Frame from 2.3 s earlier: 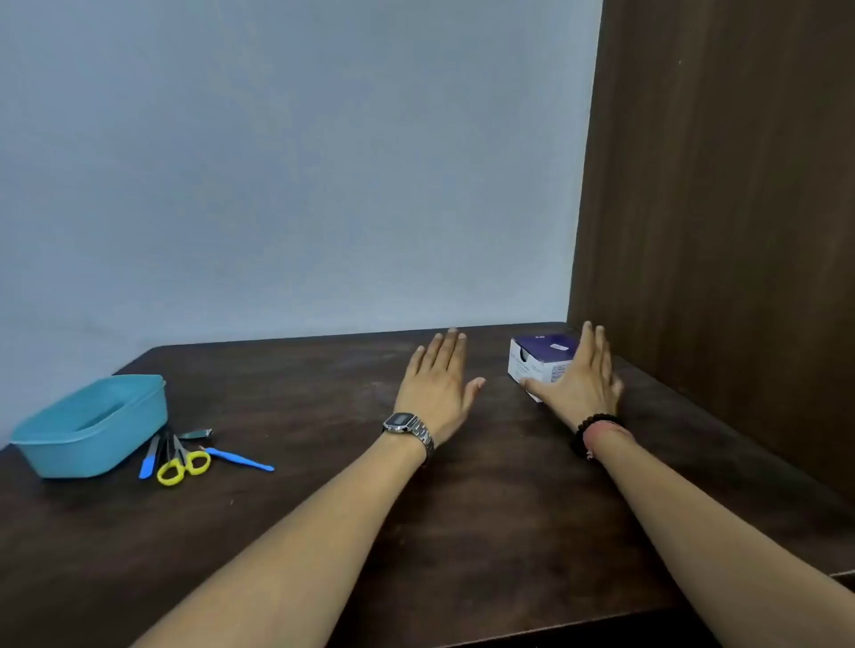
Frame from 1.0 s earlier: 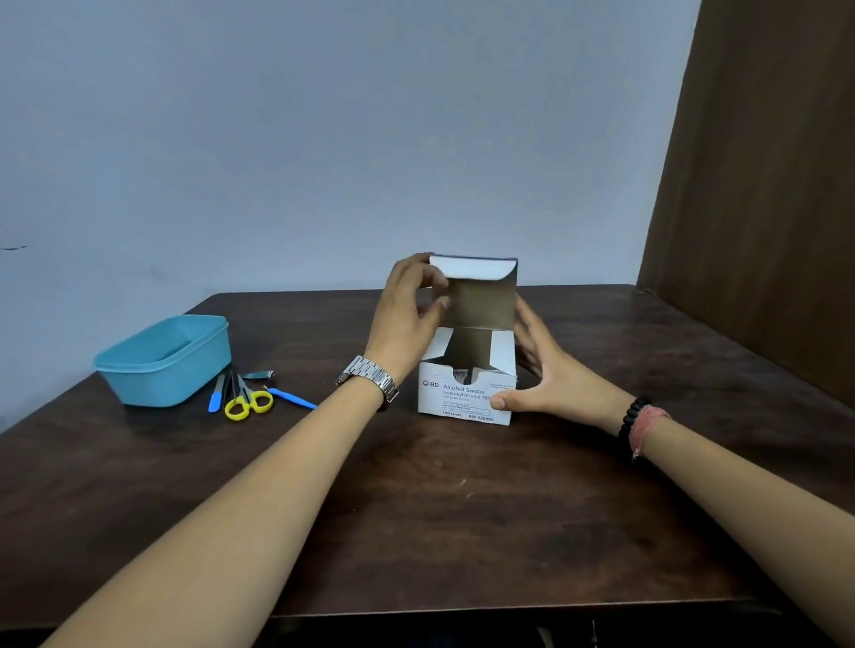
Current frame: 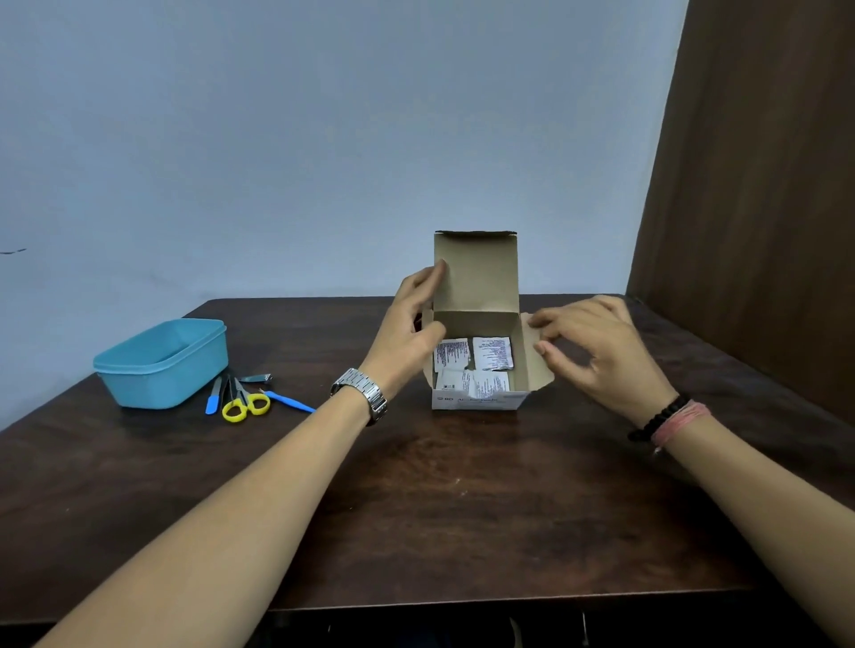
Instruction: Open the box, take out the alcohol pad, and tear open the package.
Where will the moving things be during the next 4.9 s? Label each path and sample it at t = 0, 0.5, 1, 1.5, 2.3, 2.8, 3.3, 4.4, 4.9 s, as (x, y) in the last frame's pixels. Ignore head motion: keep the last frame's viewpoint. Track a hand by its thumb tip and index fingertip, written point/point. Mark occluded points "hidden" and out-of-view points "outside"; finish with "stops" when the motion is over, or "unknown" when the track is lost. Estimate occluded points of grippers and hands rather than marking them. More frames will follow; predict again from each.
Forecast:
purple and white alcohol swab box: (477, 363) (485, 363) (485, 361) (485, 363) (484, 378) (489, 378) (489, 378) (612, 330) (622, 336)
small printed swab packet: (493, 353) (494, 357) (496, 361) (497, 366) (518, 323) (589, 302) (525, 327) (467, 308) (459, 322)
left hand: (437, 329)/(448, 265) (448, 331)/(462, 261) (446, 330)/(460, 259) (445, 330)/(457, 261) (454, 344)/(432, 290) (442, 311)/(456, 304) (486, 337)/(488, 326) (462, 307)/(453, 323) (446, 321)/(451, 315)
right hand: (537, 341)/(542, 346) (489, 377)/(474, 356) (494, 379)/(486, 364) (497, 357)/(502, 351) (532, 307)/(537, 317) (607, 299)/(600, 300) (537, 318)/(545, 322) (594, 335)/(641, 318) (488, 316)/(483, 317)

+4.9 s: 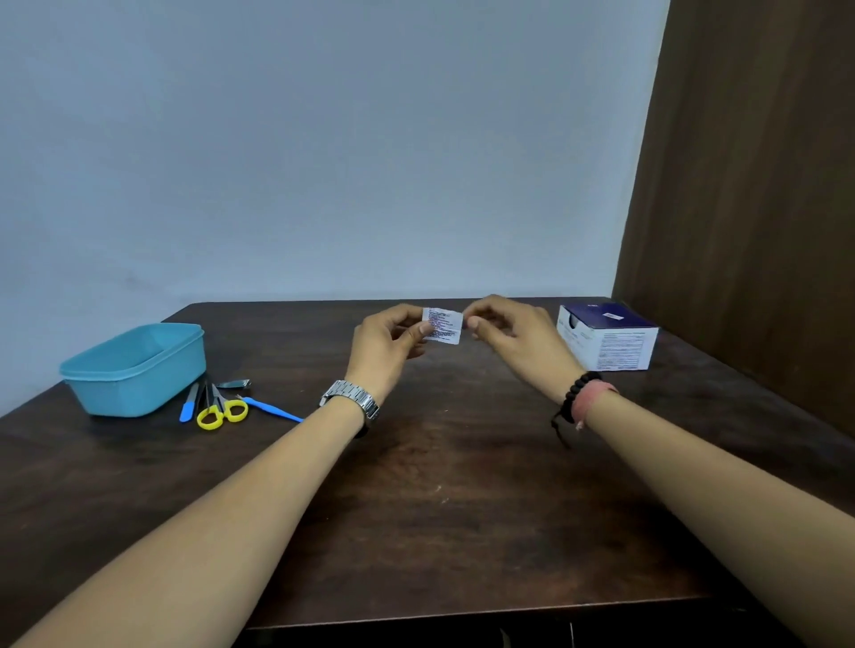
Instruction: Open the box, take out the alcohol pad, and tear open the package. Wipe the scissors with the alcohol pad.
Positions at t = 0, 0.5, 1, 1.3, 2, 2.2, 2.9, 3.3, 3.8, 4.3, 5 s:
small printed swab packet: (442, 325) (445, 332) (448, 333) (445, 351) (443, 365) (443, 366) (450, 371) (445, 359) (423, 352) (324, 330) (294, 354)
white alcohol pad: hidden hidden hidden hidden hidden hidden hidden hidden (468, 349) (445, 367) (432, 377)
left hand: (428, 324)/(433, 318) (431, 327)/(439, 303) (431, 329)/(440, 308) (430, 338)/(445, 323) (435, 346)/(448, 337) (436, 348)/(448, 338) (448, 352)/(455, 339) (445, 359)/(450, 342) (419, 350)/(428, 341) (316, 322)/(317, 313) (280, 325)/(279, 321)
right hand: (471, 318)/(465, 320) (452, 336)/(463, 335) (462, 329)/(464, 319) (458, 337)/(455, 338) (456, 356)/(446, 352) (456, 362)/(448, 353) (458, 364)/(459, 358) (458, 349)/(458, 343) (468, 351)/(463, 342) (447, 366)/(442, 363) (431, 379)/(426, 373)

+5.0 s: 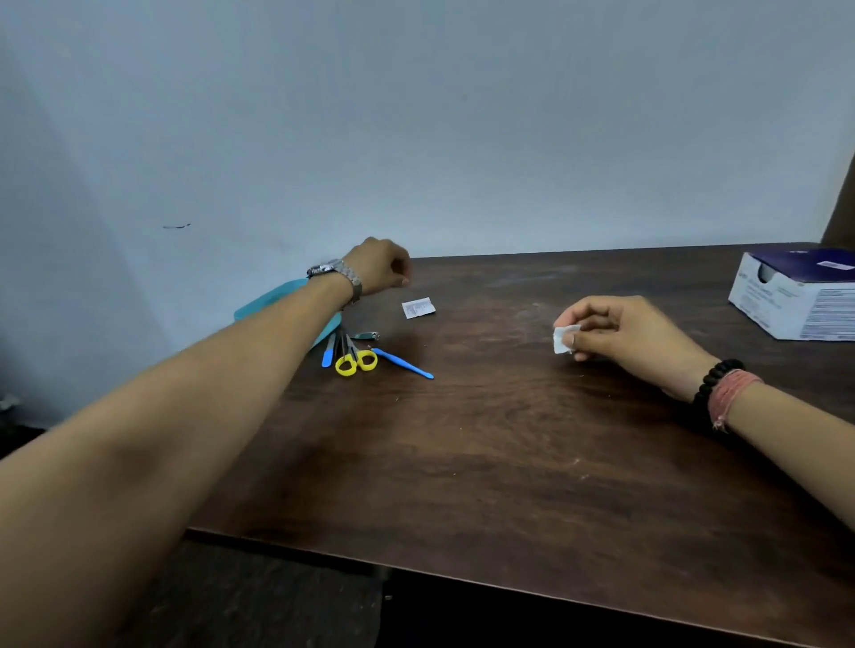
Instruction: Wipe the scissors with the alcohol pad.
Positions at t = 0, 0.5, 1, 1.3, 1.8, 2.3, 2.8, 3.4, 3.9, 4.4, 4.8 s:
white alcohol pad: (565, 338) (560, 341) (560, 343) (559, 341) (559, 321) (542, 355) (541, 366) (553, 376) (543, 346) (567, 315) (577, 309)
yellow-handled scissors: (354, 357) (354, 357) (358, 358) (357, 341) (497, 333) (527, 355) (522, 355) (518, 350) (519, 324) (510, 303) (508, 298)
left hand: (404, 280)/(402, 277) (363, 332)/(364, 332) (351, 356)/(360, 349) (342, 339)/(352, 332) (463, 312)/(480, 311) (497, 339)/(512, 338) (495, 334)/(510, 328) (490, 332)/(501, 329) (488, 312)/(503, 308) (475, 298)/(488, 295) (477, 295)/(484, 294)
right hand: (564, 340)/(559, 333) (559, 340)/(553, 334) (559, 343)/(553, 336) (558, 340)/(552, 334) (558, 321)/(560, 317) (550, 357)/(538, 357) (552, 367)/(539, 368) (565, 375)/(549, 376) (552, 342)/(540, 346) (562, 321)/(555, 318) (567, 314)/(553, 312)

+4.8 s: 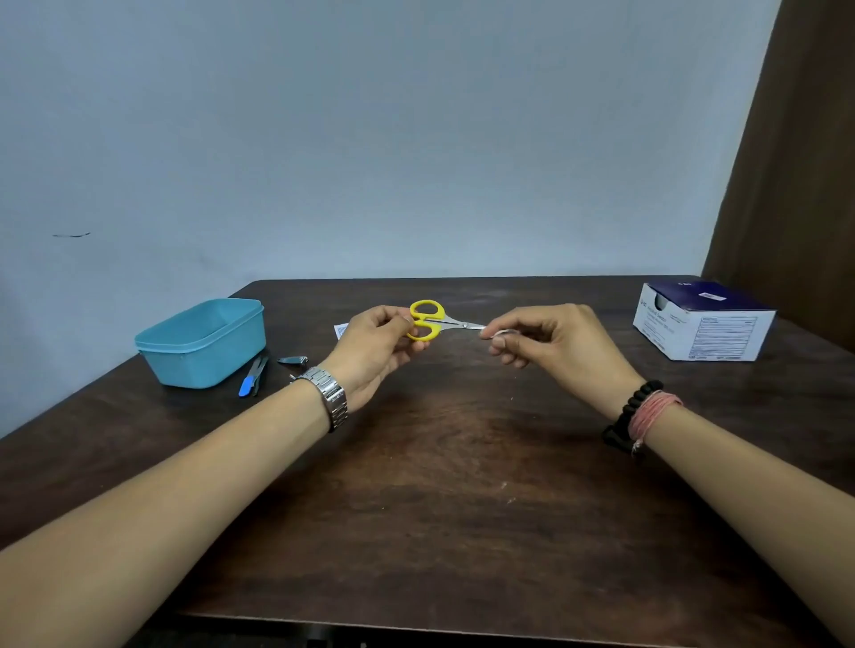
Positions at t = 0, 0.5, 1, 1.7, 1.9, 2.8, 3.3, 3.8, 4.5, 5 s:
white alcohol pad: (505, 333) (491, 340) (497, 336) (489, 358) (491, 366) (500, 340) (477, 341) (472, 336) (472, 355) (473, 346)
yellow-handled scissors: (440, 322) (465, 342) (475, 343) (474, 339) (480, 345) (482, 352) (475, 345) (488, 360) (466, 342) (458, 330)
left hand: (411, 318)/(418, 317) (434, 323)/(444, 323) (445, 325)/(456, 322) (446, 320)/(457, 317) (452, 325)/(464, 321) (463, 340)/(473, 339) (463, 345)/(479, 339) (464, 343)/(482, 332) (442, 327)/(459, 323) (433, 321)/(445, 316)
right hand: (496, 338)/(483, 336) (480, 346)/(488, 346) (482, 344)/(495, 342) (484, 353)/(483, 348) (483, 356)/(483, 358) (493, 333)/(499, 332) (481, 345)/(480, 341) (478, 345)/(480, 342) (479, 354)/(474, 353) (480, 350)/(480, 349)

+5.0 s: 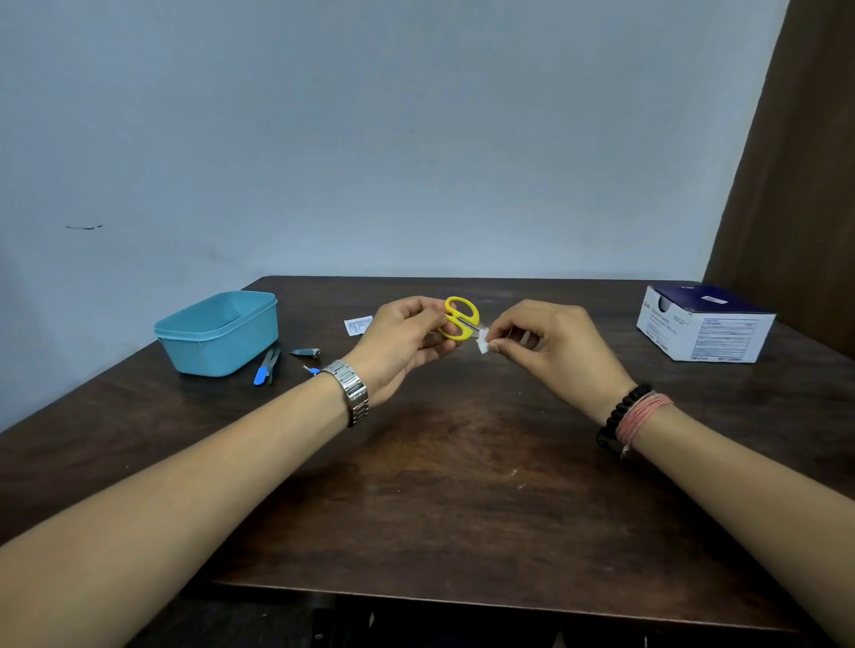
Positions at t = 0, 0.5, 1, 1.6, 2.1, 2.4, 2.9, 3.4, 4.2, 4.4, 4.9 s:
white alcohol pad: (484, 341) (494, 343) (490, 345) (495, 351) (509, 331) (510, 316) (535, 294) (520, 306) (554, 289) (542, 304) (502, 322)
yellow-handled scissors: (469, 325) (482, 332) (482, 333) (466, 319) (467, 311) (489, 326) (491, 334) (487, 334) (489, 334) (478, 327) (491, 338)
left hand: (445, 316)/(457, 311) (450, 318)/(463, 313) (455, 313)/(470, 308) (442, 304)/(450, 299) (445, 309)/(442, 305) (479, 344)/(470, 322) (480, 353)/(494, 325) (477, 353)/(490, 326) (476, 353)/(486, 327) (469, 346)/(472, 321) (468, 331)/(480, 324)
right hand: (491, 345)/(491, 343) (495, 335)/(493, 340) (486, 338)/(480, 361) (490, 344)/(482, 365) (510, 328)/(498, 331) (507, 325)/(496, 316) (525, 298)/(518, 303) (515, 312)/(507, 316) (545, 293)/(534, 292) (538, 307)/(537, 302) (507, 330)/(503, 326)

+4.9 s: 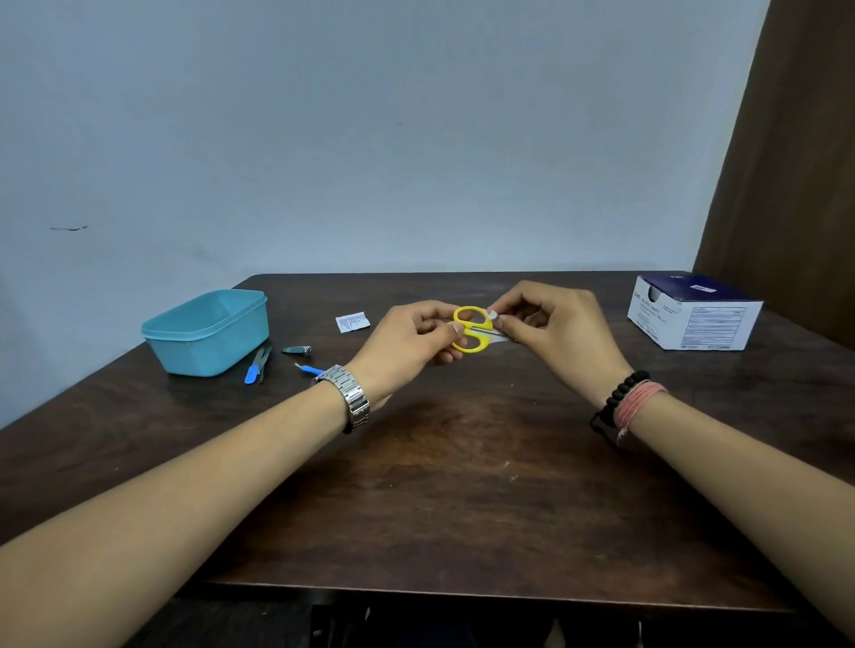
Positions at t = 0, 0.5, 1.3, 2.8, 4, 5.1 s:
white alcohol pad: (492, 315) (474, 330) (478, 325) (497, 319) (477, 324) (481, 323)
yellow-handled scissors: (481, 331) (474, 333) (469, 320) (447, 300) (471, 327) (488, 351)
left hand: (458, 324)/(471, 317) (459, 321)/(473, 318) (454, 313)/(460, 310) (422, 292)/(431, 299) (460, 315)/(468, 295) (472, 340)/(484, 319)
right hand: (497, 322)/(493, 319) (481, 329)/(476, 324) (487, 329)/(487, 326) (504, 321)/(503, 317) (481, 322)/(485, 323) (486, 322)/(488, 317)

